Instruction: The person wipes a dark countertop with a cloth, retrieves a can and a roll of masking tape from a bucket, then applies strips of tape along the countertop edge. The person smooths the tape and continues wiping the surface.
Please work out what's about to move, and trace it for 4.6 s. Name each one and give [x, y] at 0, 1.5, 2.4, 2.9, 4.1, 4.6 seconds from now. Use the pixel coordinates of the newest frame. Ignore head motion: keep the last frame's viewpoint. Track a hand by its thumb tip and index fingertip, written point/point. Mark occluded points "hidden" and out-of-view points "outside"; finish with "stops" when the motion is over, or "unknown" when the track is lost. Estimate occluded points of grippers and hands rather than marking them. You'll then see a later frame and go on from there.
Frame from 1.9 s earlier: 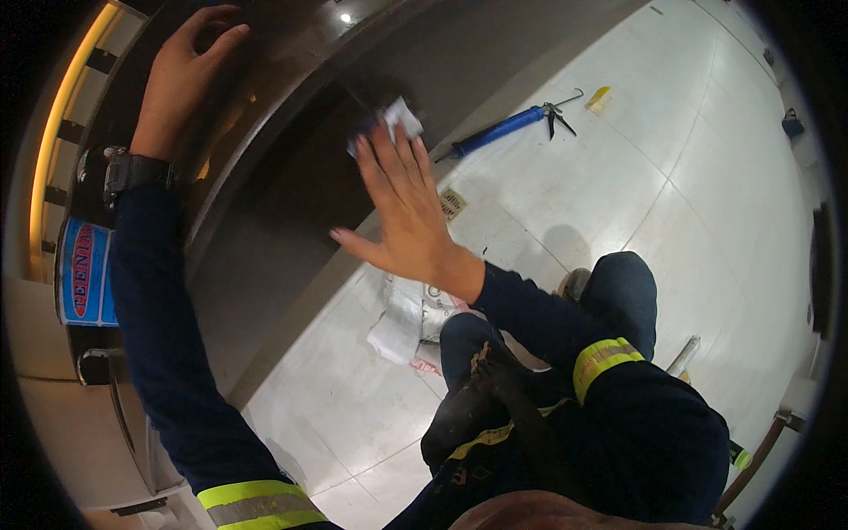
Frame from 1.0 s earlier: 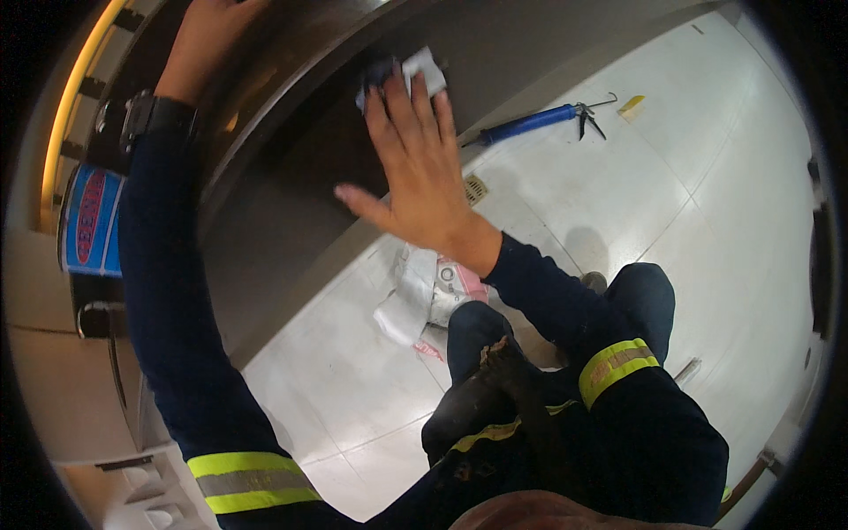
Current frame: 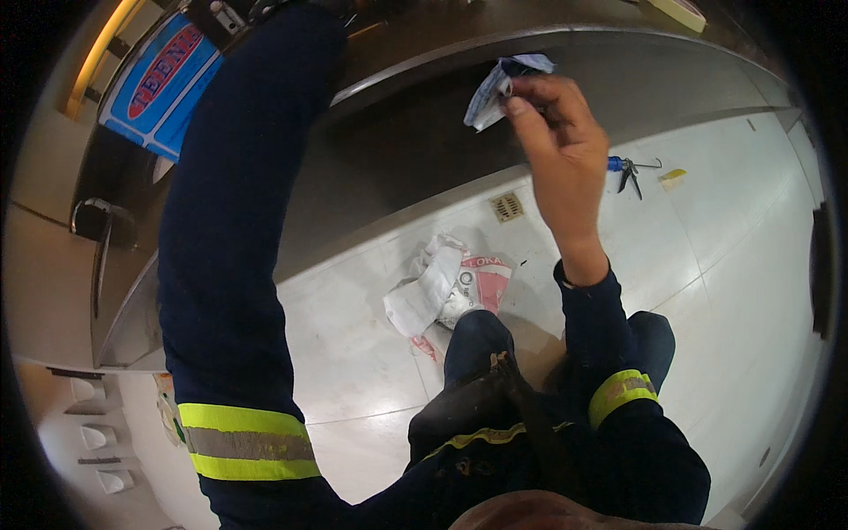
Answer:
small white and blue cloth: [501, 87] [527, 67] [540, 97] [530, 57] [508, 133] [447, 76]
left hand: outside outside outside outside outside [403, 57]/outside
right hand: [510, 103]/[507, 82] [473, 133]/[508, 68] [456, 169]/[525, 101] [448, 145]/[510, 74] [446, 190]/[498, 130] [395, 177]/[419, 85]

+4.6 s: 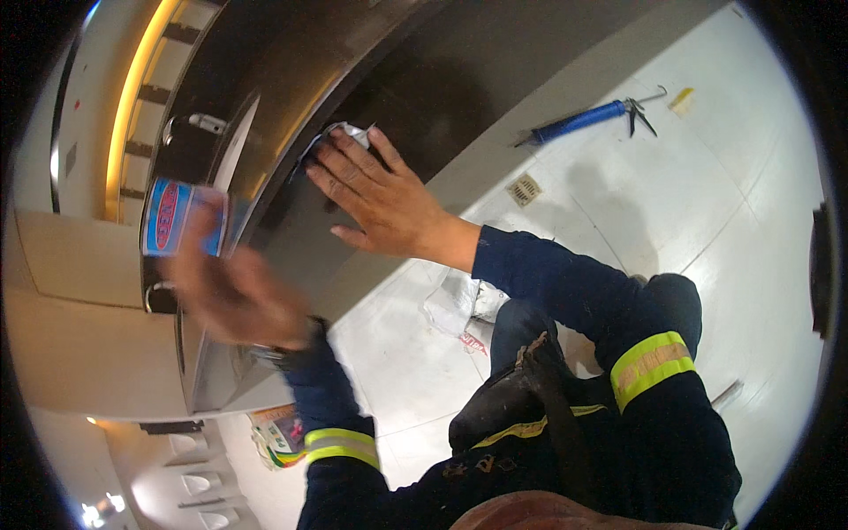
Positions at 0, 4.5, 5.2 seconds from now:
small white and blue cloth: [339, 136] [337, 218] [384, 216]
left hand: [220, 222]/[189, 187] [352, 221]/[335, 215] [377, 225]/[369, 218]
right hand: [341, 226]/[313, 162] outside [408, 233]/[390, 210]

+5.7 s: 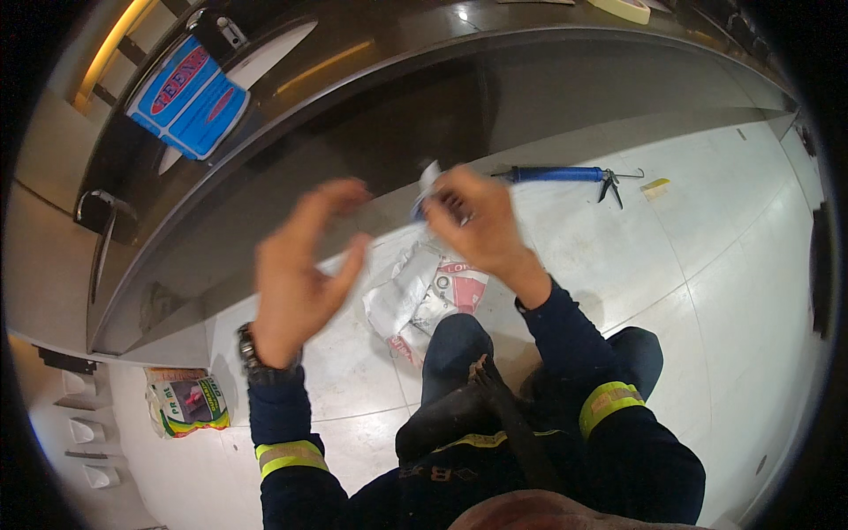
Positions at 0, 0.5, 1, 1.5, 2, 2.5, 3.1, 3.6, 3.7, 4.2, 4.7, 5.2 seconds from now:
small white and blue cloth: [431, 192] [360, 126] [331, 157] [421, 160] [326, 194] [446, 151] [456, 156] [447, 149] [491, 139] [422, 120] [473, 72] [501, 60]
left hand: [355, 231]/[350, 191] [132, 158]/[120, 151] [136, 159]/[122, 150] [146, 153]/[133, 143] [152, 151]/[142, 141] [148, 159]/[140, 145] [142, 162]/[136, 147] [141, 161]/[137, 150] [141, 164]/[136, 150] [141, 169]/[133, 153] stops
right hand: [424, 208]/[435, 200] [368, 127]/[366, 120] [344, 166]/[331, 157] [417, 175]/[414, 164] [328, 210]/[328, 198] [435, 160]/[438, 157] [448, 158]/[456, 156] [441, 155]/[449, 150] [478, 148]/[483, 146] [413, 130]/[421, 126] [464, 81]/[477, 79] [462, 114]/[484, 72]

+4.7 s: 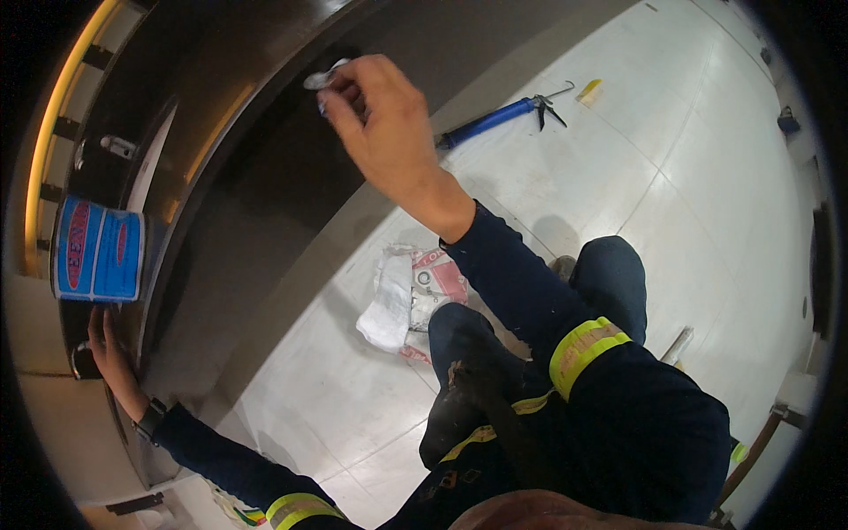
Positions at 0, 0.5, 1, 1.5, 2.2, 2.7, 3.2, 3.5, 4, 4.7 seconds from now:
small white and blue cloth: [327, 79] [351, 50] [353, 85] [332, 54] [414, 136] [414, 67] [417, 9] [373, 35] [414, 3] [198, 96]
right hand: [323, 94]/[337, 84] [340, 127]/[337, 74] [329, 187]/[337, 101] [313, 173]/[319, 83] [388, 203]/[404, 145] [361, 145]/[402, 72] [370, 98]/[401, 23] [316, 147]/[348, 53] [364, 86]/[392, 15] [217, 48]/[188, 20]

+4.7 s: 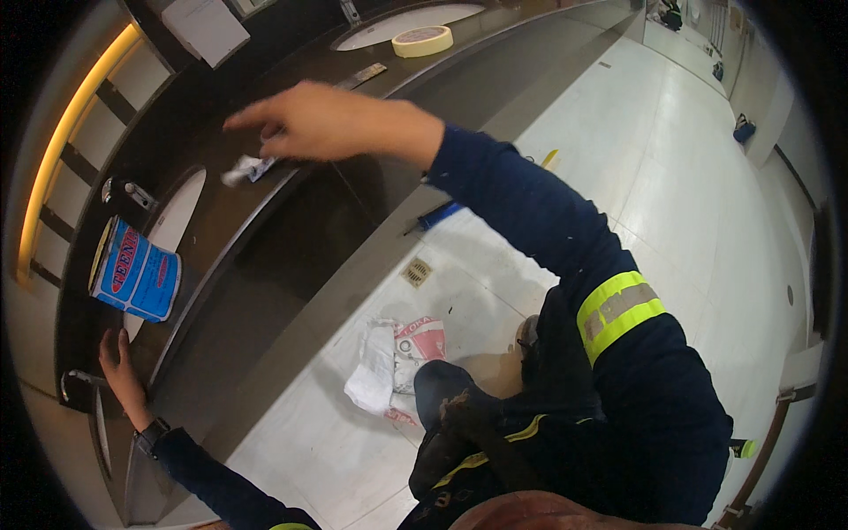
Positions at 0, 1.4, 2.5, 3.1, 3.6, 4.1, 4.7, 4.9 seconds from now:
small white and blue cloth: [248, 170] [266, 159] stops
roll of cream masking tape: [421, 41] [406, 238] [433, 250] [436, 259] [431, 247] [418, 243] stops
left hand: [118, 333]/[106, 328] [400, 253]/[390, 241] [420, 247]/[409, 241] [455, 321]/[461, 308] [427, 305]/[423, 296] [385, 283]/[391, 293] [363, 234]/[365, 211] [366, 237]/[371, 221]
right hand: [265, 137]/[242, 107] [417, 263]/[410, 248] [423, 250]/[426, 256] [435, 230]/[423, 238] [427, 226]/[411, 219] [425, 244]/[404, 207] [419, 247]/[400, 202] [419, 249]/[401, 203]

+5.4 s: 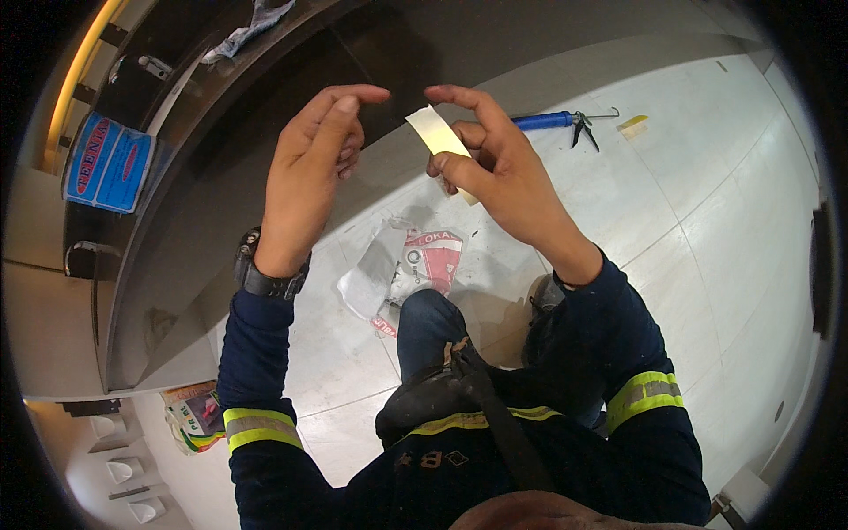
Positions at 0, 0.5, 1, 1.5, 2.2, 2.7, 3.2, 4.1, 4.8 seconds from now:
roll of cream masking tape: [447, 151] [444, 145] [462, 132] [431, 140] [437, 162] [441, 161] [442, 153] [441, 162] [439, 155]
left hand: [358, 111]/[381, 102] [413, 81]/[397, 71] outside [380, 14]/[347, 9] [395, 170]/[405, 155] [444, 169]/[444, 182] [456, 162]/[453, 177] [454, 172]/[448, 188] [453, 166]/[448, 180]
right hand: [438, 170]/[433, 102] [452, 141]/[450, 86] [450, 95]/[457, 86] [388, 23]/[387, 24] [388, 26]/[393, 29] [379, 29]/[384, 21] [375, 32]/[381, 17] [371, 32]/[380, 22] [368, 30]/[377, 20]

